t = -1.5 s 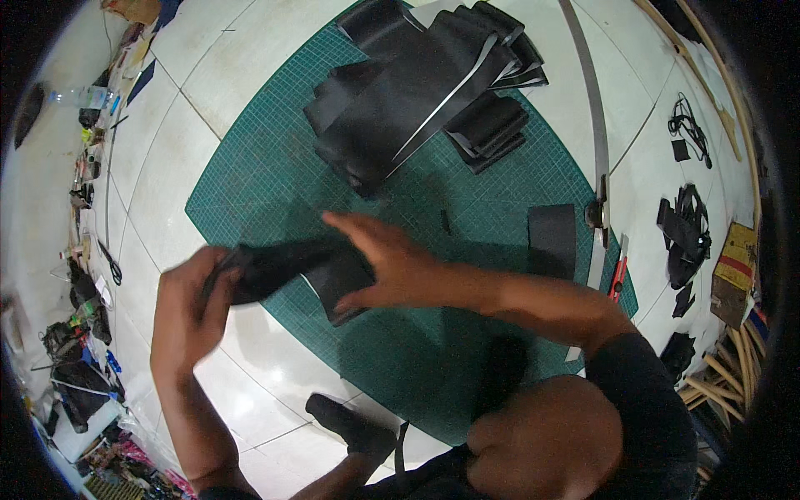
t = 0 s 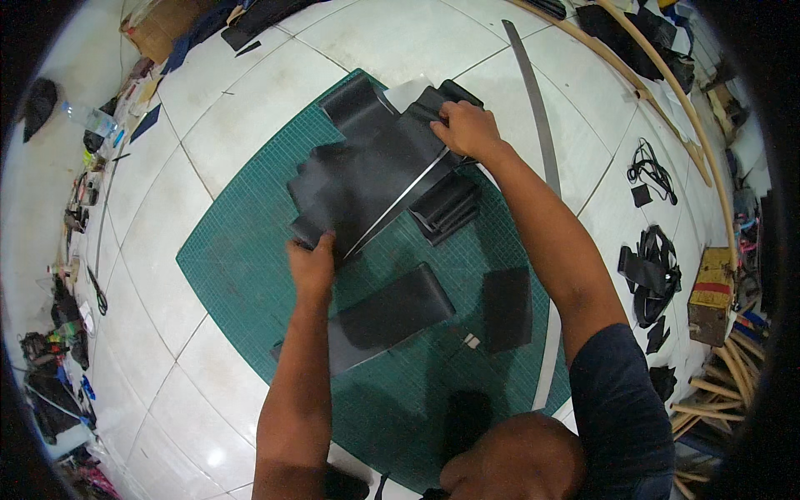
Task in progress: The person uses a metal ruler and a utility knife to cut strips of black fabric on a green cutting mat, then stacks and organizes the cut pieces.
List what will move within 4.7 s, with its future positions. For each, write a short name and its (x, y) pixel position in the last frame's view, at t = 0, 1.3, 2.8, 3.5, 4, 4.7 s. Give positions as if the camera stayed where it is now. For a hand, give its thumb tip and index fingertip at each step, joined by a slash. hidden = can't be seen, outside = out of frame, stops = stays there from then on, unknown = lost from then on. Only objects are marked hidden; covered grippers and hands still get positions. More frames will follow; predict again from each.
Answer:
small stack of folded black fabric strips: (381, 179) (363, 180) (368, 331) stops
bundle of folded black fabric strips: (356, 169) hidden (376, 167) (387, 165) (386, 168) (394, 163)
left hand: (330, 232)/(306, 236) (287, 240)/(278, 229) (284, 291)/(257, 281) (323, 207)/(293, 196) (331, 187)/(315, 186) (343, 191)/(323, 183)
right hand: (432, 126)/(448, 114) (465, 129)/(469, 123) (429, 109)/(451, 98) (454, 137)/(475, 124) (451, 142)/(479, 124) (452, 149)/(473, 129)

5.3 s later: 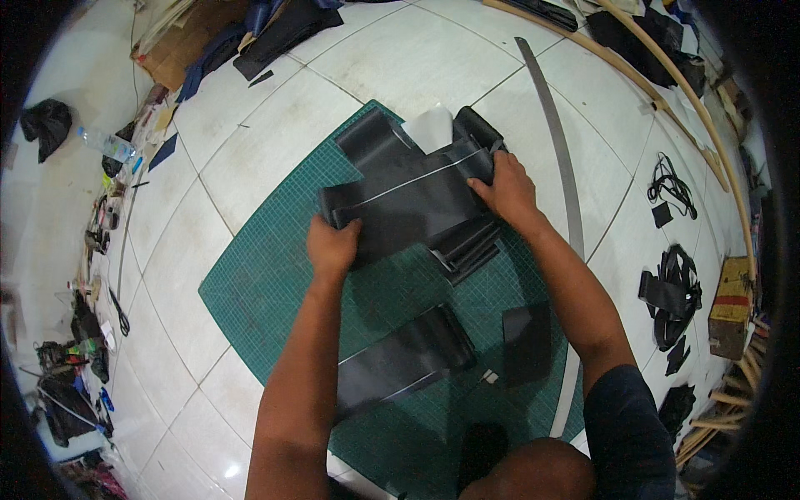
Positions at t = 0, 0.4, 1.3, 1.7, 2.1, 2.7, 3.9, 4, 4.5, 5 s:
bundle of folded black fabric strips: (410, 203) (418, 198) (177, 163) (122, 324) (149, 389) (160, 390) (195, 322) (212, 309) (355, 277) (360, 275)
crossed pile of black fabric strips: (456, 239) (456, 239) (437, 199) (419, 198) (425, 190) (463, 158) (508, 149) stops
left hand: (355, 223)/(331, 218) (366, 218)/(344, 214) (70, 199)/(76, 162) (64, 369)/(47, 341) (91, 425)/(76, 408) (103, 428)/(82, 406) (116, 373)/(89, 306) (116, 343)/(106, 298) (304, 294)/(298, 288) (312, 297)/(305, 292)
right hand: (476, 182)/(498, 157) (476, 180)/(499, 155) (465, 184)/(485, 156) (409, 189)/(428, 152) (420, 178)/(434, 148) (461, 140)/(474, 131) (309, 318)/(301, 272) (344, 299)/(341, 271) (416, 239)/(408, 211) (408, 247)/(437, 217)

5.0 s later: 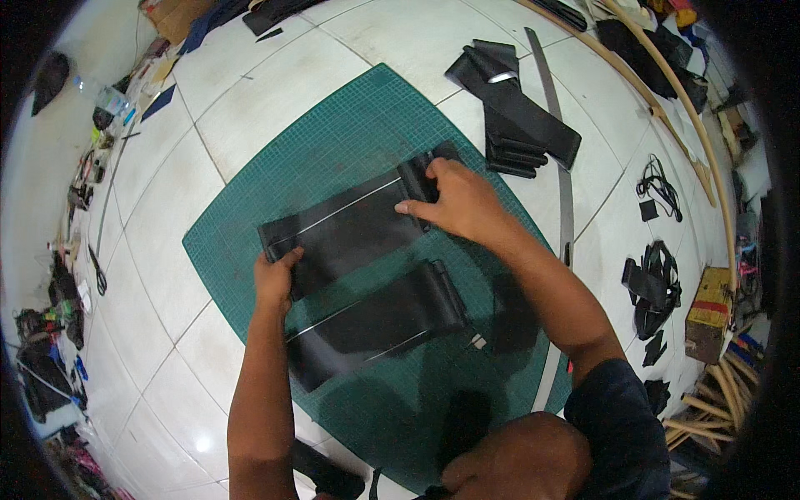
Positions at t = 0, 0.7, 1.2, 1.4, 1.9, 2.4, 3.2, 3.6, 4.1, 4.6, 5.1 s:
bundle of folded black fabric strips: (354, 229) (363, 235) (368, 211) (379, 211) (376, 210) (368, 216) (365, 199) (377, 220) (377, 219) (367, 221) (366, 223)
single folded black fabric strip: hidden (383, 195) (484, 49) (510, 100) stops
left hand: (301, 251)/(293, 246) (289, 230)/(285, 244) (300, 238)/(290, 242) (306, 236)/(299, 237) (298, 233)/(271, 241) (291, 240)/(287, 248) (284, 209)/(287, 209) (319, 245)/(290, 235) (326, 242)/(304, 244) (300, 241)/(273, 242) (301, 239)/(286, 238)
right hand: (408, 200)/(437, 176) (435, 149)/(436, 123) (555, 84)/(552, 81) (553, 125)/(556, 126) (478, 154)/(496, 133) (447, 183)/(463, 161) (456, 165)/(452, 150) (445, 185)/(433, 171) (440, 183)/(435, 177) (424, 189)/(414, 172) (413, 188)/(391, 158)

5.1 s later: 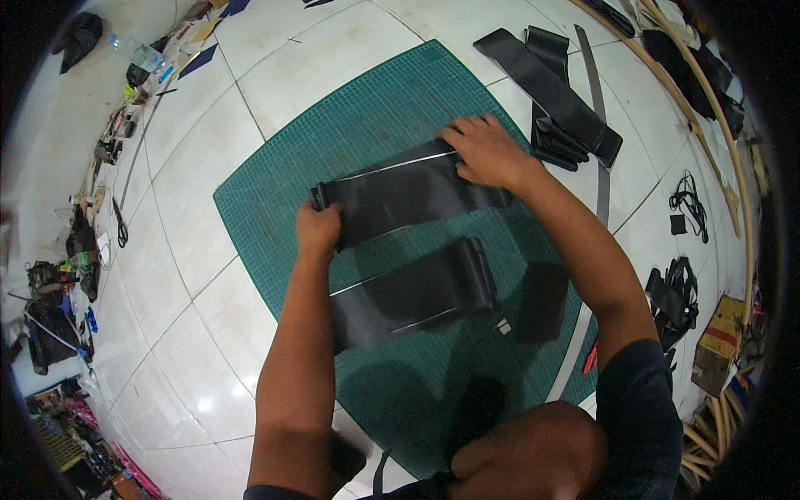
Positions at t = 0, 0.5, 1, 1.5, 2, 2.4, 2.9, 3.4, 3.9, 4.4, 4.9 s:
bundle of folded black fabric strips: (408, 194) (367, 205) (398, 303) (394, 300) (389, 319) (335, 267) (343, 273) (326, 287) (341, 296) (345, 301) (338, 298)
left hand: (339, 203)/(323, 201) (291, 218)/(286, 207) (329, 326)/(311, 325) (336, 318)/(315, 321) (328, 335)/(308, 313) (357, 323)/(320, 285) (332, 296)/(326, 286) (339, 302)/(335, 289) (328, 299)/(323, 292) (382, 296)/(379, 270) (380, 292)/(375, 282)
right hand: (458, 165)/(440, 133) (458, 178)/(452, 166) (457, 274)/(448, 258) (452, 267)/(437, 252) (364, 318)/(336, 285) (362, 285)/(347, 240) (439, 260)/(436, 230) (361, 347)/(343, 303) (402, 286)/(398, 277) (399, 291)/(398, 269) (407, 337)/(422, 317)

